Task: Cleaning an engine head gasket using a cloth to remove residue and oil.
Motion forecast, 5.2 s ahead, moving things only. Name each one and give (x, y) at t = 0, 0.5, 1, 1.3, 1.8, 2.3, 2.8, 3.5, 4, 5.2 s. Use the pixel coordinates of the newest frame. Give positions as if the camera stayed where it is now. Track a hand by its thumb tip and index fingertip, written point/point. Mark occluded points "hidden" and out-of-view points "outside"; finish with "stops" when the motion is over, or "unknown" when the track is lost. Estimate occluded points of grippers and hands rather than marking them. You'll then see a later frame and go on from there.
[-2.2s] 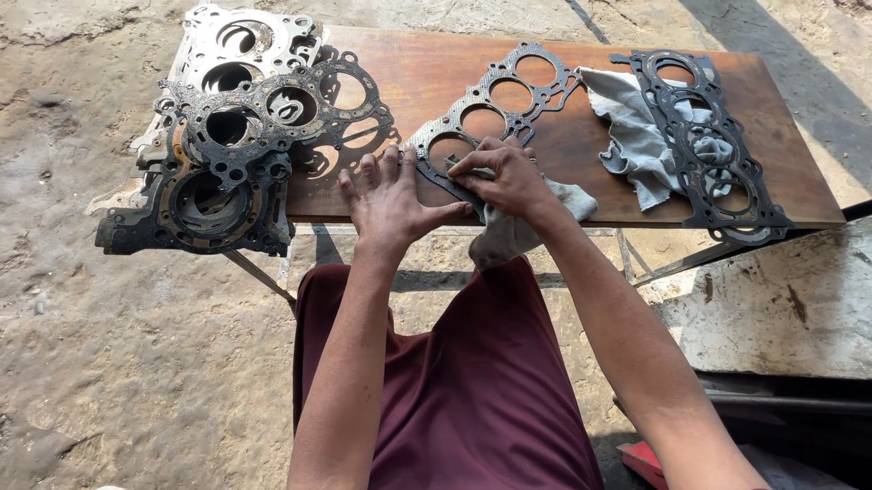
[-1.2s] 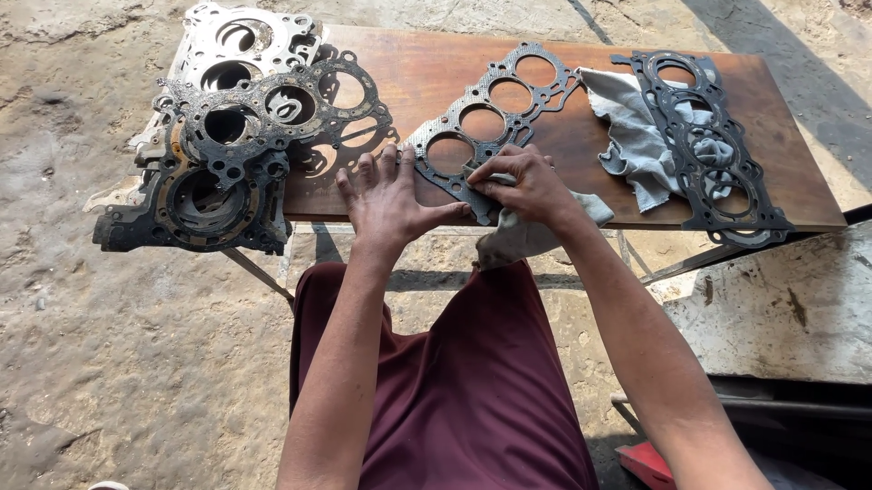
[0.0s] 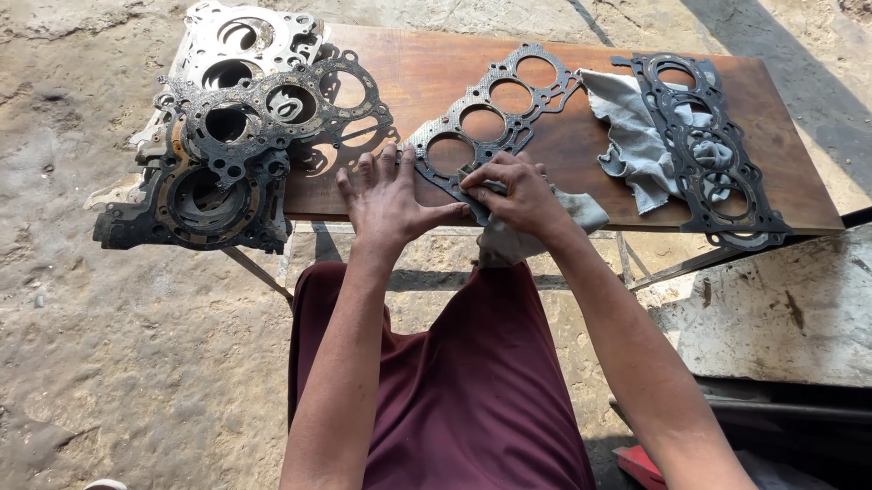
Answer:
left hand: (470, 205)/(411, 150) (446, 176)/(411, 150) (446, 173)/(410, 145) (445, 175)/(407, 145) (444, 173)/(409, 144) (443, 175)/(408, 144) (443, 175)/(409, 144) (444, 180)/(408, 143) (443, 179)/(409, 141) (467, 170)/(408, 142)
right hand: (468, 191)/(463, 184) (469, 196)/(465, 191) (483, 208)/(480, 203) (463, 197)/(458, 192) (478, 202)/(474, 198) (484, 207)/(479, 201) (462, 201)/(456, 197) (489, 202)/(483, 197) (485, 218)/(482, 216) (479, 204)/(476, 199)

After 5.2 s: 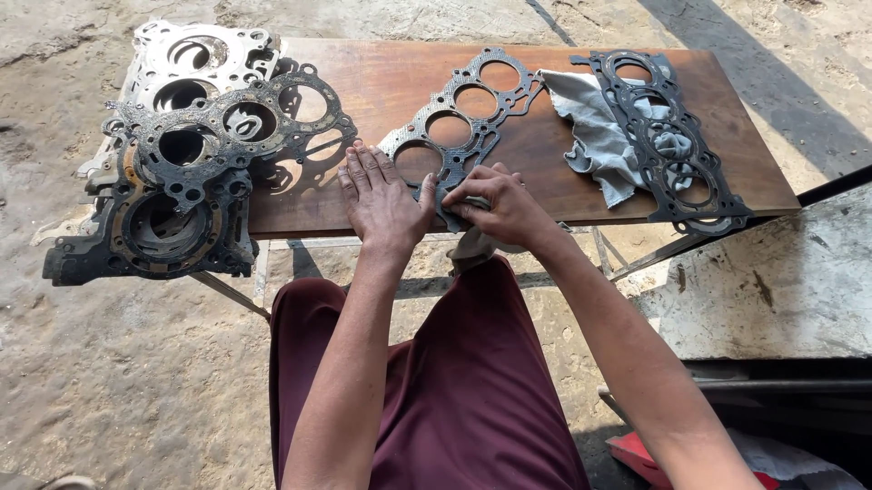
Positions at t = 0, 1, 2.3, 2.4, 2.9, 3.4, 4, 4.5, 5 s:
soiled grey cleaning rag: (493, 235) (492, 232) (495, 223) (495, 216) (500, 216) (503, 223) (501, 229) (503, 217) (497, 217)
left hand: (436, 177)/(374, 152) (429, 176)/(375, 153) (429, 177)/(374, 152) (432, 179)/(374, 152) (431, 179)/(375, 153) (432, 178)/(376, 153) (433, 180)/(376, 152) (475, 188)/(401, 146) (482, 192)/(401, 145)
right hand: (450, 209)/(446, 205) (441, 181)/(435, 177) (456, 161)/(450, 157) (458, 165)/(450, 162) (469, 145)/(459, 143) (476, 165)/(467, 161) (476, 175)/(468, 171) (484, 155)/(479, 152) (479, 165)/(473, 163)

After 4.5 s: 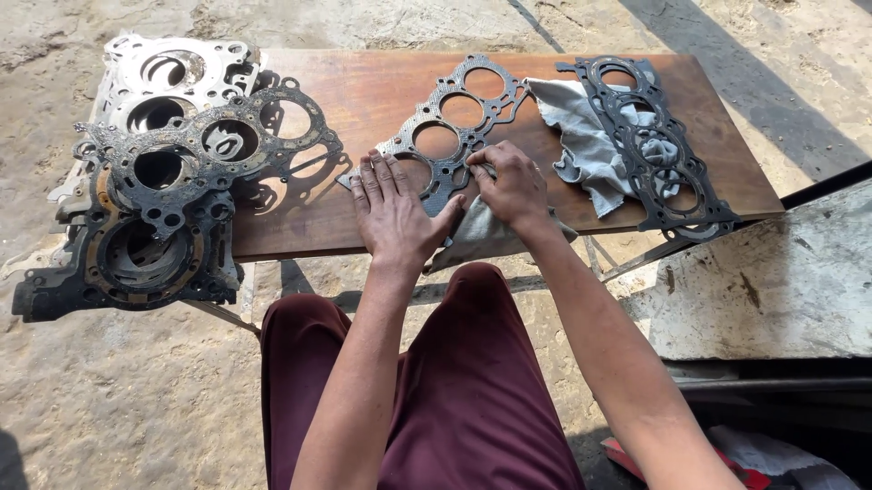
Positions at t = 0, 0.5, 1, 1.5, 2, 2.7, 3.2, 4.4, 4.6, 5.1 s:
grey textured four-bore head gasket: (447, 131) (447, 130) (446, 131) (445, 131) (442, 132) (442, 131) (421, 152) stops
soiled grey cleaning rag: (493, 229) (487, 230) (506, 220) (511, 212) (512, 212) (514, 210) (500, 227) (504, 217) (505, 220) (509, 211)
right hand: (472, 167)/(467, 164) (468, 178)/(462, 176) (484, 144)/(480, 141) (485, 133)/(481, 133) (481, 133)/(479, 135) (484, 133)/(482, 135) (464, 166)/(459, 167) (475, 146)/(470, 146) (478, 146)/(470, 146) (484, 131)/(481, 130)

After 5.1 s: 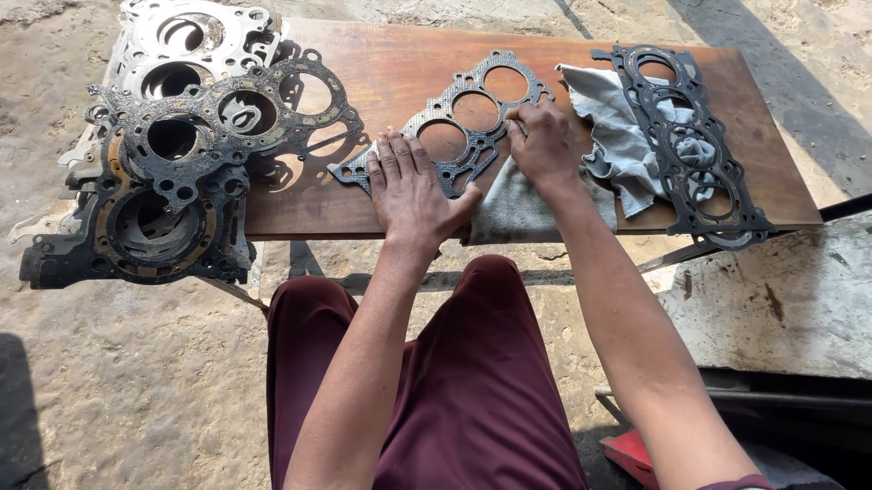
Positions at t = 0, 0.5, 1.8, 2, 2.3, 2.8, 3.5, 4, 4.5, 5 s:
grey textured four-bore head gasket: (444, 137) (445, 135) (441, 138) (426, 148) (423, 158) stops
soiled grey cleaning rag: (531, 204) (532, 200) (529, 207) (524, 216) (513, 225) (538, 207) (539, 212) (547, 209) (547, 207) (541, 201)
left hand: (474, 193)/(408, 139) (473, 193)/(410, 139) (461, 199)/(404, 139) (463, 193)/(399, 137) (483, 176)/(424, 132) stops
right hand: (513, 118)/(509, 117) (522, 108)/(518, 108) (511, 126)/(511, 127) (504, 143)/(502, 142) (502, 153)/(500, 153) (545, 126)/(543, 124) (547, 135)/(543, 134) (544, 127)/(540, 128) (534, 125)/(530, 127) (522, 109)/(520, 111)

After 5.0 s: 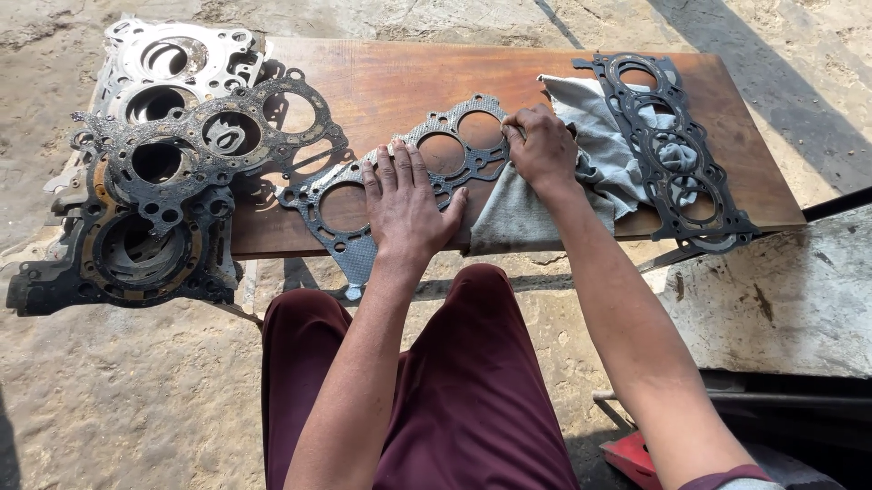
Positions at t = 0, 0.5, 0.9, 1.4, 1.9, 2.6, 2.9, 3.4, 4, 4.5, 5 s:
soiled grey cleaning rag: (527, 211) (529, 216) (524, 203) (524, 209) (525, 222) (511, 247) (521, 238) (518, 242) (518, 244) (524, 236) (517, 242)
left hand: (465, 191)/(412, 148) (465, 193)/(412, 150) (466, 193)/(413, 152) (465, 193)/(413, 152) (457, 191)/(417, 150) (486, 202)/(420, 153) stops
right hand: (505, 121)/(504, 123) (507, 141)/(504, 141) (498, 111)/(497, 111) (506, 123)/(505, 123) (515, 156)/(515, 153) (511, 184)/(512, 179) (517, 158)/(517, 153) (523, 169)/(519, 166) (522, 175)/(518, 172) (513, 151)/(511, 148) (515, 172)/(512, 168)

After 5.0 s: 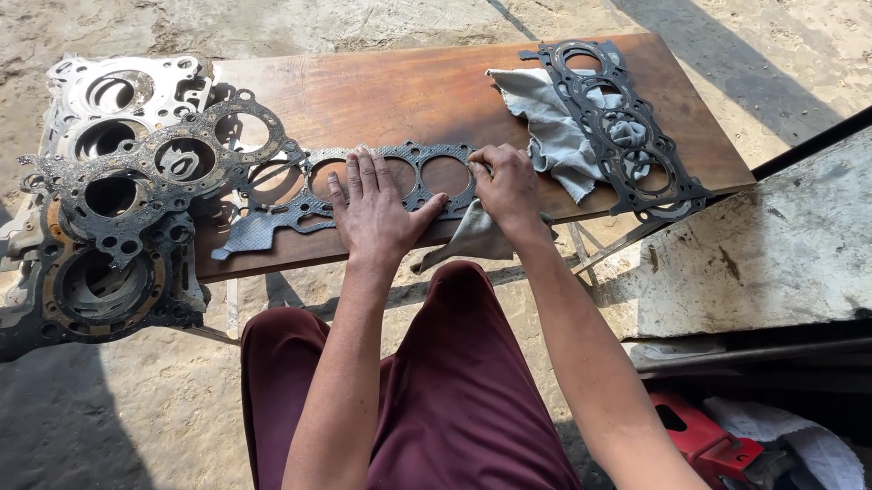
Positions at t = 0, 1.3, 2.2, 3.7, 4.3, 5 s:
right hand: (471, 164)/(468, 161) (467, 143)/(464, 142) (463, 145)/(461, 144) (449, 151)/(441, 148) stops

